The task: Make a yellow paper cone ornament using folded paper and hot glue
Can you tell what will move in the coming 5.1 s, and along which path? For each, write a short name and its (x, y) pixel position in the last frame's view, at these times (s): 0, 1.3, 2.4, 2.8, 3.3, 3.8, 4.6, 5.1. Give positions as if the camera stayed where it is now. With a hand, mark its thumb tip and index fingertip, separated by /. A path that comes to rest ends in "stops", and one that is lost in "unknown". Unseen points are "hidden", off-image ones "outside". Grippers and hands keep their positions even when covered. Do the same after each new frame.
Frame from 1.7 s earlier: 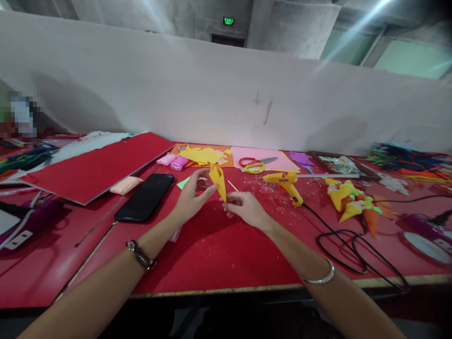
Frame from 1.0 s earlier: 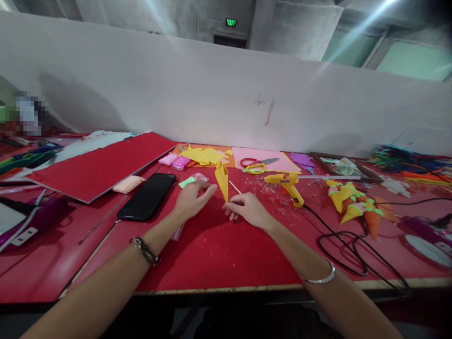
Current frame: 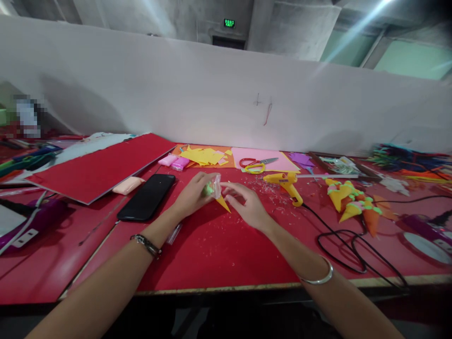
plastic packet of green clay: (213, 188) (217, 199) (214, 206) (209, 197) (191, 174) (196, 178) stops
small green clay ball: hidden hidden hidden (227, 190) (237, 184) (234, 191) (225, 194) (224, 196)
left hand: (214, 193)/(218, 176) (229, 211)/(227, 181) (221, 187)/(221, 190) (215, 181)/(213, 186) (183, 168)/(183, 169) (208, 182)/(210, 173) (224, 199)/(228, 189) (224, 200)/(228, 194)
right hand: (229, 197)/(220, 186) (225, 202)/(218, 195) (218, 212)/(212, 209) (229, 191)/(227, 190) (234, 189)/(234, 178) (229, 192)/(234, 201) (227, 197)/(223, 191) (227, 197)/(224, 197)

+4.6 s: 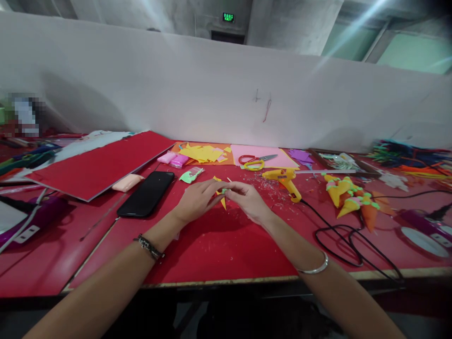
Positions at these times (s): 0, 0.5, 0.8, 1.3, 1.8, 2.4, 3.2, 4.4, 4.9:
small green clay ball: (224, 190) (222, 192) (221, 193) (222, 200) (228, 191) (234, 186) (233, 184) (236, 188) (231, 186)
left hand: (223, 195)/(227, 185) (223, 196)/(226, 190) (217, 187)/(216, 191) (199, 171)/(197, 179) (209, 179)/(204, 186) (200, 175)/(204, 169) (201, 178)/(208, 176) (207, 187)/(213, 188) (208, 187)/(213, 189)
right hand: (226, 193)/(222, 187) (226, 193)/(222, 193) (223, 194)/(224, 197) (224, 202)/(216, 199) (226, 194)/(223, 188) (236, 180)/(228, 183) (234, 183)/(228, 182) (229, 191)/(231, 189) (231, 188)/(226, 181)

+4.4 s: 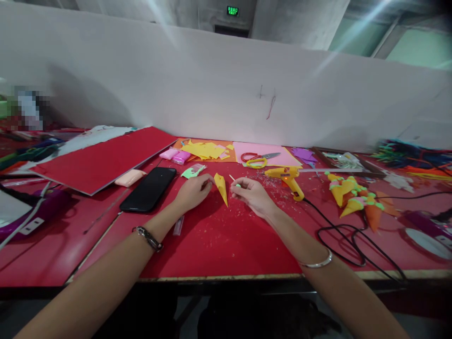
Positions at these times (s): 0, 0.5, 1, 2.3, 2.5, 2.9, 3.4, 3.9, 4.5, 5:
small green clay ball: (238, 186) (234, 183) (238, 179) (243, 178) (242, 177) (242, 177) hidden hidden hidden (238, 177)
left hand: (209, 184)/(215, 185) (210, 184)/(215, 186) (210, 184)/(214, 186) (210, 185)/(214, 186) (210, 185)/(214, 186) (210, 185)/(215, 186) (219, 189)/(215, 192) (221, 196)/(209, 197) (222, 197)/(220, 195) (227, 199)/(218, 199)
right hand: (231, 188)/(233, 186) (234, 185)/(228, 178) (240, 178)/(234, 177) (245, 175)/(241, 179) (243, 177)/(242, 174) (242, 178)/(241, 175) (229, 184)/(228, 188) (229, 184)/(227, 188) (239, 176)/(237, 177) (238, 179)/(236, 174)

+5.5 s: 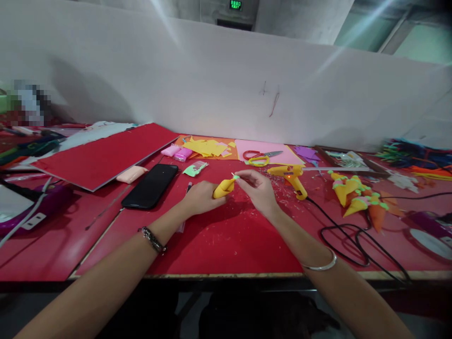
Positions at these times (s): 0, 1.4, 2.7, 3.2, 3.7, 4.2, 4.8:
yellow paper cone: (224, 188) (222, 188) (222, 206) stops
small green clay ball: (236, 177) (234, 178) (231, 186) stops
left hand: (228, 196)/(216, 198) (227, 195)/(215, 199) (220, 175)/(225, 168) (228, 186)/(234, 179) (224, 181)/(227, 165) (227, 187)/(234, 172) (220, 185)/(229, 177)
right hand: (237, 180)/(236, 176) (237, 180)/(233, 173) (238, 181)/(235, 176) (227, 191)/(224, 188) (232, 186)/(228, 180) (229, 190)/(224, 193) (233, 186)/(234, 186)

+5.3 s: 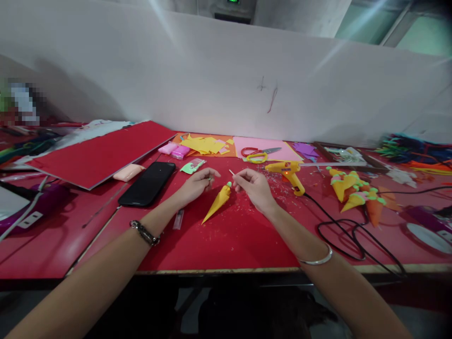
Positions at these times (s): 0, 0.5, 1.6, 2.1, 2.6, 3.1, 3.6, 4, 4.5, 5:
yellow paper cone: (219, 201) (221, 199) (211, 180) (217, 184) (220, 185) (222, 185) (223, 183) (224, 183) (224, 183) (217, 180)
small green clay ball: (230, 184) (229, 184) (221, 166) (222, 166) (226, 166) (227, 164) (226, 162) (227, 162) (227, 163) (216, 161)
tiny green clay dot: hidden hidden hidden hidden hidden (227, 181) (228, 179) (229, 180) (229, 182) (217, 175)
left hand: (210, 186)/(219, 177) (227, 208)/(226, 182) (219, 176)/(219, 179) (225, 181)/(226, 184) (226, 184)/(229, 184) (229, 185)/(232, 182) (229, 187)/(231, 179) (229, 189)/(231, 182) (231, 193)/(233, 179) (223, 185)/(226, 179)
right hand: (235, 176)/(235, 180) (238, 172)/(236, 181) (238, 174)/(236, 173) (236, 176)/(235, 173) (231, 179)/(231, 176) (229, 181)/(226, 178) (230, 180)/(230, 175) (230, 181)/(234, 174) (231, 181)/(233, 175) (232, 182)/(229, 178)

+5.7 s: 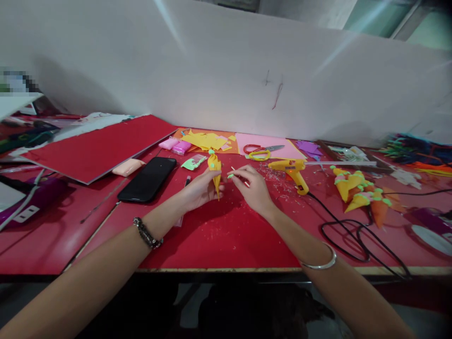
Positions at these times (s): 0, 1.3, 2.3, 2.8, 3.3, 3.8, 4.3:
small green clay ball: (212, 152) (228, 153) (215, 147) (216, 147) (218, 148) (217, 147) (220, 150)
right hand: (233, 176)/(227, 175) (233, 181)/(230, 181) (233, 176)/(230, 178) (232, 178)/(227, 176) (234, 176)/(230, 174) (235, 174)/(236, 177) (236, 174)/(238, 176)

